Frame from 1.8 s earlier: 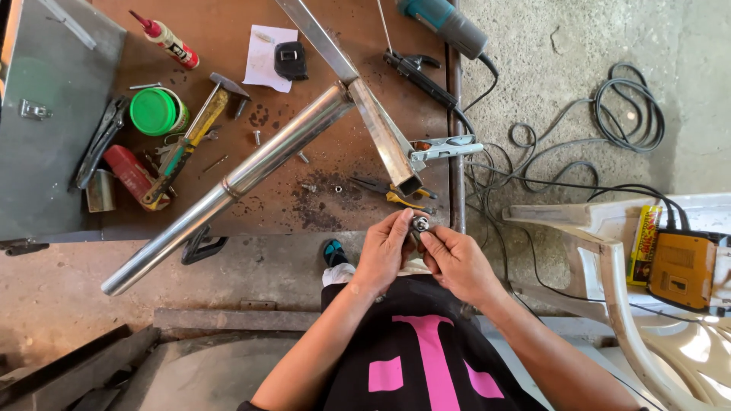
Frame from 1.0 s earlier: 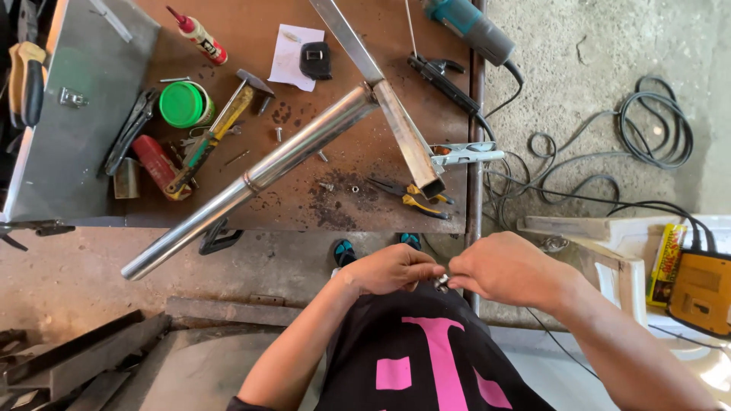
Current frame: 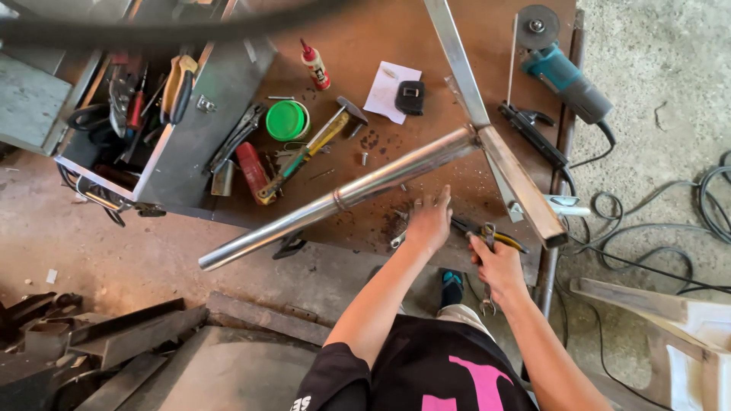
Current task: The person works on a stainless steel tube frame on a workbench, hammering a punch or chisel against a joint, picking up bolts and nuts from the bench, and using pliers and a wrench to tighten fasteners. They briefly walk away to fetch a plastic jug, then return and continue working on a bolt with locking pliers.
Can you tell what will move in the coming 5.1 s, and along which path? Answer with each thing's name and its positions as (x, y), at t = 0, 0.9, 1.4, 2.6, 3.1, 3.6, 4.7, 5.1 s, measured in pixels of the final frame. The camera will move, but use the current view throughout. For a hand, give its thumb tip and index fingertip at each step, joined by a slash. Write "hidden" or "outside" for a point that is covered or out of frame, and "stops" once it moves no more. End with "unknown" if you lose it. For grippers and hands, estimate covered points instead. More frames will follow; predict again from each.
dark metal locking pliers: (233, 139) (231, 133) (201, 179) (453, 310) (480, 316) (486, 319) (489, 341) (480, 337)
shiny silver combination wrench: (399, 240) (418, 214) stops
long dark steel wrench: (488, 272) (458, 251) (467, 243) (525, 287) (526, 271) (536, 274) (555, 298) (557, 298)
small silver bolt with nut: (487, 231) (445, 247) (451, 240) (501, 273) (502, 258) (507, 263) (525, 281) (525, 284)
left hand: (449, 215)/(445, 190) (233, 143)/(218, 143) (217, 193)/(199, 184) (447, 344)/(457, 293) (467, 356)/(475, 286) (474, 351)/(480, 290) (470, 372)/(479, 324) (462, 369)/(471, 322)
right hand: (476, 240)/(473, 251) (443, 253)/(453, 257) (453, 249)/(460, 249) (509, 283)/(510, 283) (507, 269)/(503, 270) (516, 273)/(511, 274) (534, 293)/(536, 297) (536, 293)/(531, 292)

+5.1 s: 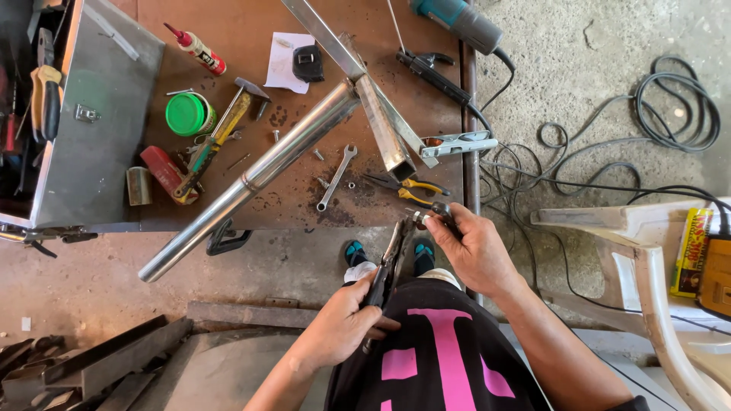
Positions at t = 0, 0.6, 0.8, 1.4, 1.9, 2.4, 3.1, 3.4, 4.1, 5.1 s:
dark metal locking pliers: (383, 277) (387, 278) (386, 276) (378, 264) (392, 282) (394, 290) (392, 289) (399, 235) (399, 247) (396, 237)
long dark steel wrench: (451, 224) (447, 225) (447, 226) (474, 243) (487, 231) (508, 214) (483, 217) (433, 214) (481, 172) (474, 152)
small silver bolt with nut: (420, 217) (417, 217) (417, 219) (403, 212) (427, 220) (442, 241) (437, 238) (431, 190) (440, 221) (435, 207)
left hand: (376, 311)/(388, 266) (378, 311)/(387, 270) (387, 301)/(390, 274) (393, 275)/(386, 290) (411, 283)/(397, 310) (413, 300)/(390, 325) (410, 296)/(391, 321) (411, 256)/(399, 270) (406, 257)/(386, 261) (403, 246)/(382, 251)
right hand: (429, 223)/(430, 225) (427, 223)/(428, 219) (428, 225)/(428, 222) (466, 226)/(453, 220) (460, 230)/(456, 218) (460, 242)/(462, 232) (471, 232)/(487, 218) (431, 234)/(430, 246) (482, 154)/(477, 155) (507, 101)/(483, 130)

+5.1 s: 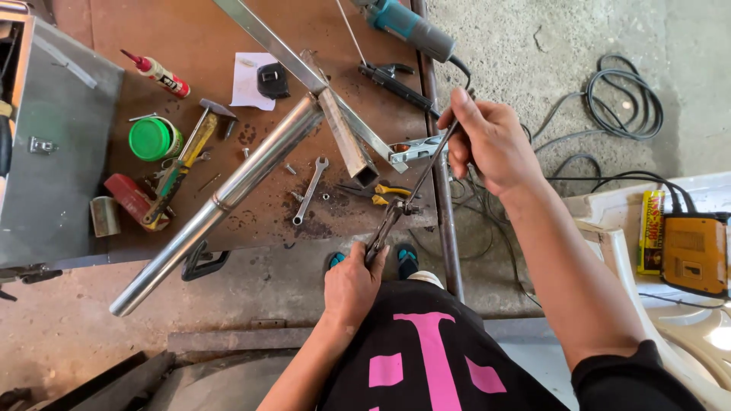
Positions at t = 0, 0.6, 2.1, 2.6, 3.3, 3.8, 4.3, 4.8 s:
dark metal locking pliers: (377, 242) (376, 238) (394, 248) (386, 231) (382, 231) (387, 233) (378, 275) (367, 257)
long dark steel wrench: (439, 151) (418, 200) (469, 159) (437, 232) (413, 235) (411, 222) (461, 205) (475, 191)
small silver bolt with nut: (410, 208) (401, 201) (434, 219) (413, 194) (407, 195) (407, 193) (419, 224) (383, 199)
left hand: (384, 250)/(365, 258) (388, 253)/(376, 256) (399, 259)/(377, 263) (398, 240)/(378, 250) (391, 239)/(374, 248) (394, 242)/(394, 255) (384, 270)/(371, 298) (378, 253)/(379, 276)
right hand: (462, 100)/(445, 130) (438, 188)/(416, 196) (502, 110)/(471, 130) (483, 283)/(454, 280) (411, 262)/(397, 256) (411, 239)/(413, 238) (473, 210)/(480, 199) (468, 188)/(483, 201)

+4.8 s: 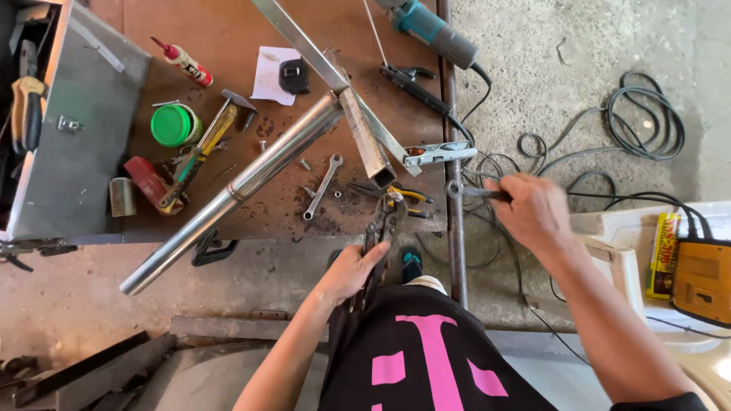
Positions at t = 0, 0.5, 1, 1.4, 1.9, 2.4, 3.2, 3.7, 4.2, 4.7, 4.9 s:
dark metal locking pliers: (375, 251) (398, 245) (406, 247) (401, 254) (400, 254) (393, 266) (379, 262) stops
long dark steel wrench: (489, 194) (423, 244) (422, 254) (422, 261) (422, 270) (388, 196) (401, 222) (404, 216) (407, 218) (411, 218) (413, 218)
small silver bolt with nut: (395, 195) (371, 208) (387, 212) (385, 218) (390, 212) (394, 223) (402, 244) (404, 240) (406, 240) stops
left hand: (386, 247)/(384, 271) (400, 235)/(416, 244) (409, 249)/(414, 269) (401, 259)/(387, 283) (401, 253)/(422, 260) (396, 256)/(415, 267) (372, 282)/(372, 248) stops
right hand: (482, 190)/(496, 204) (421, 260)/(426, 271) (423, 269)/(432, 274) (417, 276)/(428, 282) (410, 280)/(418, 283) (385, 218)/(398, 206) (405, 243)/(411, 237) (407, 239)/(412, 238) (410, 240)/(415, 238) stops

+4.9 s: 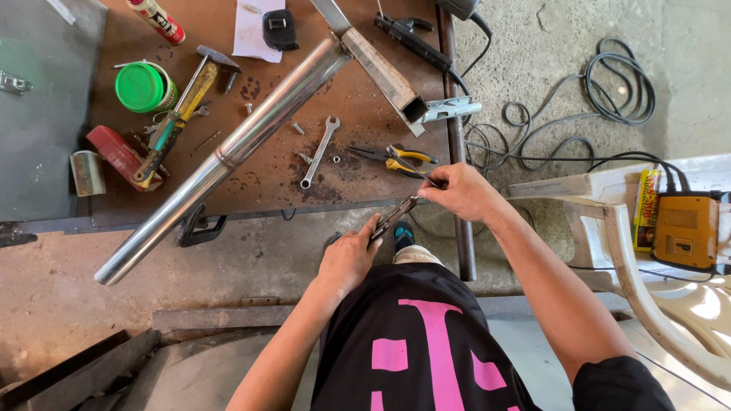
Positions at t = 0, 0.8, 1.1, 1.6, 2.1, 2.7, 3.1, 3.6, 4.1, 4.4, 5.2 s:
dark metal locking pliers: (387, 223) (388, 244) (381, 248) (375, 246) (377, 246) (378, 246) (380, 244) (383, 241) (385, 240) (381, 240) (384, 219)
long dark steel wrench: (420, 174) (420, 170) (410, 175) (410, 185) (413, 183) (415, 183) (417, 179) (420, 177) (420, 178) (417, 179) (417, 246)
small silver bolt with nut: (417, 196) (420, 196) (407, 198) (395, 198) (398, 197) (399, 197) (401, 196) (403, 194) (404, 196) (399, 193) (370, 175)
left hand: (379, 241)/(375, 212) (397, 252)/(389, 260) (389, 257)/(387, 264) (378, 259)/(380, 263) (381, 257)/(382, 262) (382, 257)/(385, 261) (384, 256)/(385, 261) (386, 254)/(384, 262) (390, 253)/(382, 267) (387, 253)/(383, 263) (387, 215)/(401, 220)
right hand: (423, 194)/(428, 193) (421, 190)/(429, 191) (410, 198)/(420, 197) (402, 203)/(406, 206) (404, 201)/(411, 204) (407, 201)/(413, 203) (410, 199)/(414, 201) (412, 197)/(417, 201) (412, 200)/(416, 203) (408, 197)/(413, 199) (398, 263)/(413, 260)

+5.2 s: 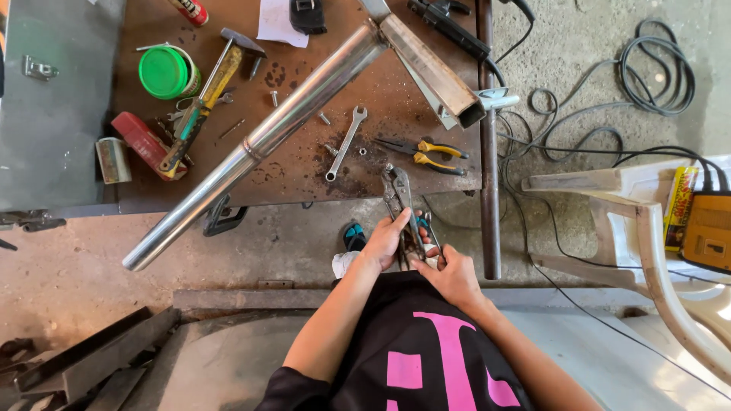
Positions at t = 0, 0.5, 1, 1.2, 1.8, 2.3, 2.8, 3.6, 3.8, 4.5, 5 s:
dark metal locking pliers: (403, 215) (410, 217) (410, 217) (409, 219) (405, 222) (401, 216) (427, 198) (434, 197) (436, 196) (415, 226) (426, 233)
long dark steel wrench: (437, 244) (445, 255) (450, 251) (446, 251) (438, 256) (483, 205) (460, 196) (467, 207) (464, 201) (508, 192) (530, 262)
small silver bolt with nut: (389, 168) (386, 172) (387, 172) (385, 173) (383, 177) (418, 166) (456, 161) (470, 153) (468, 149) (476, 185) (467, 178)
left hand: (406, 211)/(420, 215) (411, 209)/(429, 210) (409, 211)/(429, 209) (407, 213)/(427, 214) (413, 210)/(421, 227) (408, 214)/(419, 222) (436, 208)/(438, 181) (451, 193)/(445, 161) (451, 192)/(444, 155) (448, 223)/(456, 171) (430, 251)/(449, 201)
right hand: (417, 261)/(433, 259) (431, 264)/(450, 276) (441, 260)/(438, 274) (444, 259)/(436, 279) (435, 263)/(431, 282) (479, 211)/(473, 211) (466, 194)/(456, 211) (472, 188)/(459, 205) (470, 185)/(461, 203) (507, 203)/(509, 194) (546, 265)/(561, 251)

